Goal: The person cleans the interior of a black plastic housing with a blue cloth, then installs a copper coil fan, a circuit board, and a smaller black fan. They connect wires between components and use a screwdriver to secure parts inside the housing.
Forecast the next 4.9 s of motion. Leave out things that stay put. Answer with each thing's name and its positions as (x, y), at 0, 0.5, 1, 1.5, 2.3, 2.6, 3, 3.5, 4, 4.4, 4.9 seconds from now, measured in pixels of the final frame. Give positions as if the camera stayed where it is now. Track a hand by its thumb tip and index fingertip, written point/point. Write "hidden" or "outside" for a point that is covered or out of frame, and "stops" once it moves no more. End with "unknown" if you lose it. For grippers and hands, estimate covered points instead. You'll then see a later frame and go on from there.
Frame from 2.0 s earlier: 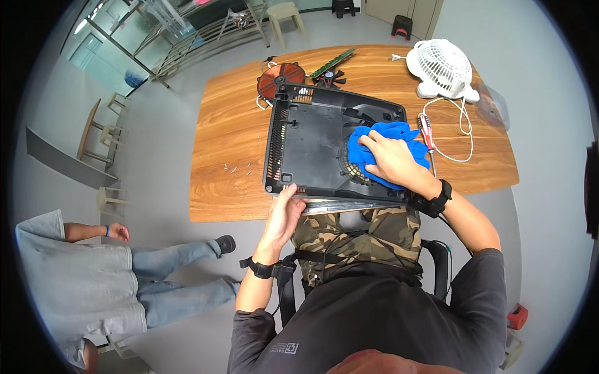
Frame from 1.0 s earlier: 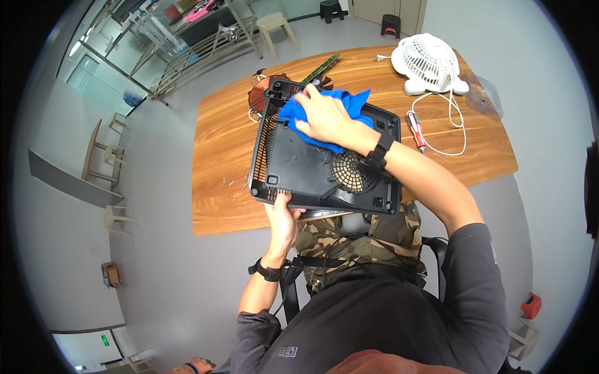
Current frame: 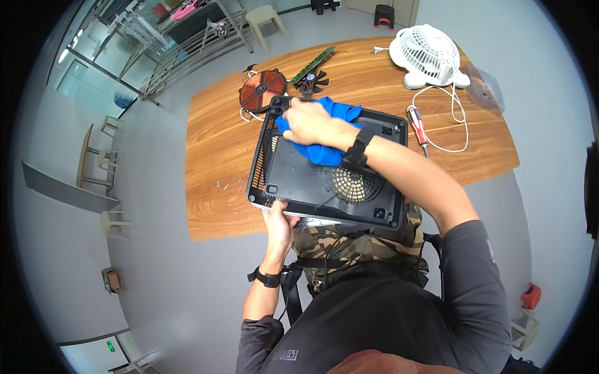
blue cloth: (319, 132) (318, 128) (300, 156) (313, 170) (314, 154) (323, 160) (343, 135) (338, 155) (332, 157) (325, 143) (336, 174)
right hand: (287, 133)/(294, 122) (278, 141)/(282, 134) (274, 177)/(270, 160) (294, 202)/(288, 193) (304, 179)/(286, 158) (316, 171)/(305, 169) (327, 132)/(315, 123) (324, 160)/(313, 157) (323, 191)/(319, 187) (327, 176)/(328, 172) (345, 194)/(334, 197)

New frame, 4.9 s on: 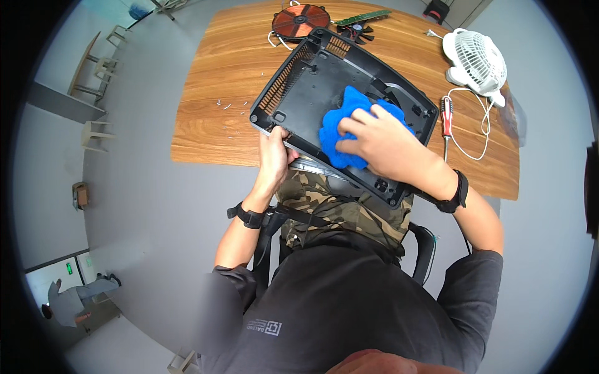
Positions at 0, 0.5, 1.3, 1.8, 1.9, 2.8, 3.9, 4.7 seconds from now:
blue cloth: (358, 127) (399, 107) (399, 111) (403, 123) (429, 99) (430, 104) (461, 121) (425, 146)
left hand: (282, 129)/(286, 126) (283, 130)/(284, 130) (279, 130)/(278, 128) (272, 125)/(273, 131) (271, 126)/(273, 132) (266, 130)/(268, 127) (267, 133)/(268, 135) (263, 133)/(265, 133)
right hand: (360, 152)/(348, 151) (399, 125)/(383, 114) (388, 136)/(382, 132) (408, 138)/(399, 134) (440, 101)/(433, 85) (404, 130)/(405, 127) (461, 138)/(460, 126) (400, 163)/(403, 161)

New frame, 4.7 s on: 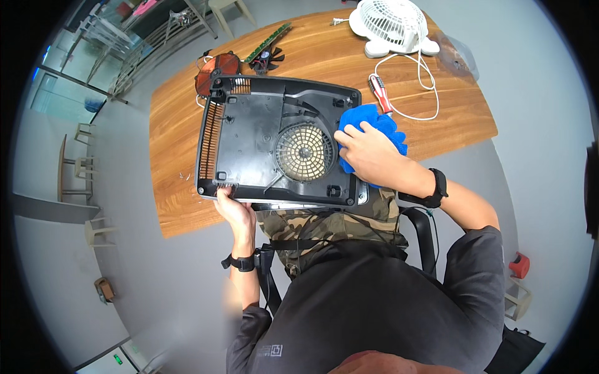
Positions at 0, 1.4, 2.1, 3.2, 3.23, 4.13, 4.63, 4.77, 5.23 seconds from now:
black plastic housing: (279, 140) (277, 136) (279, 134) (408, 149) (404, 152) (187, 101) (275, 148) (276, 151) (277, 153)
blue cloth: (371, 134) (339, 175) (366, 157) outside outside (368, 87) (356, 118) (348, 125) (331, 129)
left hand: (224, 186)/(226, 186) (226, 188)/(230, 189) (224, 183)/(230, 184) (163, 206)/(101, 187) (162, 208)/(102, 191) (157, 186)/(157, 179) (240, 191)/(241, 185) (244, 193)/(244, 189) (235, 193)/(241, 192)
right hand: (352, 161)/(355, 158) (322, 208)/(319, 201) (353, 162)/(348, 139) (398, 84)/(403, 47) (391, 84)/(396, 48) (381, 69)/(382, 34) (361, 96)/(351, 71) (351, 109)/(338, 88) (327, 136)/(313, 116)

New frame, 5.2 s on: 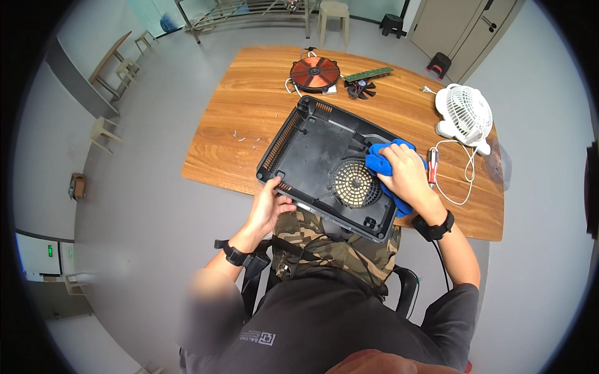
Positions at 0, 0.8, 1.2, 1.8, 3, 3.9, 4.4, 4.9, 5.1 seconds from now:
blue cloth: (391, 172) (404, 171) (488, 201) (484, 203) (490, 196) stops
left hand: (278, 178)/(283, 181) (270, 153)/(261, 156) (269, 156)/(260, 162) (270, 157)/(263, 163) (255, 140)/(249, 145) (273, 79)/(266, 81) (288, 72)/(284, 80) (288, 68)/(286, 77) (279, 60)/(281, 71)
right hand: (381, 176)/(382, 155) (400, 165)/(410, 146) (493, 191)/(503, 181) (477, 194)/(489, 182) (430, 158)/(443, 155) (408, 105)/(413, 101) (371, 87)/(366, 78) (375, 80)/(372, 75) (378, 75)/(374, 65)

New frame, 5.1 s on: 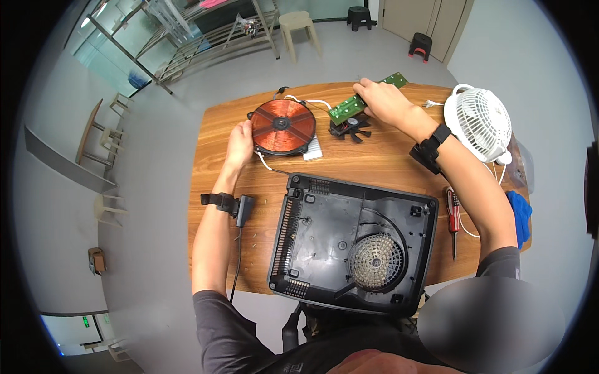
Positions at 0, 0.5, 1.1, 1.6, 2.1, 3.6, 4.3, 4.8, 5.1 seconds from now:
round copper coil assembly: (282, 124) (265, 127) (263, 144) (269, 147) (273, 143) (276, 142) (281, 138) (275, 130) (269, 131)
long green and orange circuit board: (367, 97) (371, 115) (361, 129) (359, 132) (358, 133) (356, 137) (356, 136) (357, 127) (358, 125)
small black fan: (351, 126) (349, 136) (345, 136) (345, 135) (347, 135) (345, 138) (344, 138) (343, 128) (344, 124)
left hand: (248, 119)/(254, 129) (229, 127)/(243, 133) (231, 143)/(243, 147) (239, 147)/(250, 153) (253, 142)/(253, 144) (257, 145)/(257, 137) (264, 142)/(264, 130) (260, 137)/(257, 122) (254, 137)/(251, 121)
right hand: (369, 106)/(362, 94) (372, 123)/(367, 110) (364, 136)/(356, 123) (357, 141)/(348, 124) (355, 137)/(346, 125) (356, 143)/(346, 126) (357, 142)/(347, 126) (357, 133)/(346, 114) (358, 124)/(350, 111)

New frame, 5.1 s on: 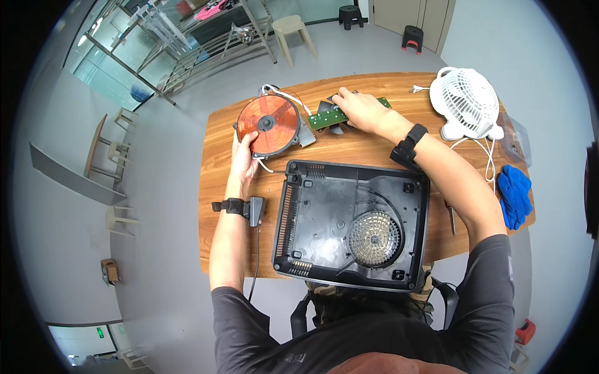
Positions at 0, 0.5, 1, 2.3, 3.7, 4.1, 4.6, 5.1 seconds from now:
round copper coil assembly: (267, 123) (257, 130) (264, 173) (307, 223) (309, 227) stops
long green and orange circuit board: (348, 113) (370, 121) (389, 173) (401, 226) (419, 199) (417, 187) (414, 199) (401, 240)
small black fan: (335, 114) (354, 119) (369, 169) (377, 219) (382, 224) (383, 225) (378, 246) (374, 260)
left hand: (255, 132)/(252, 119) (238, 143)/(236, 125) (244, 185)/(244, 163) (291, 228)/(289, 211) (293, 222)/(277, 219) (382, 238)/(384, 220) (373, 256)/(386, 237) (371, 271)/(382, 256)
right hand: (349, 113)/(340, 102) (373, 123)/(360, 102) (394, 180)/(381, 157) (400, 226)/(394, 219) (410, 188)/(406, 177) (409, 178)/(411, 158) (407, 186)/(406, 165) (400, 227)/(406, 219)

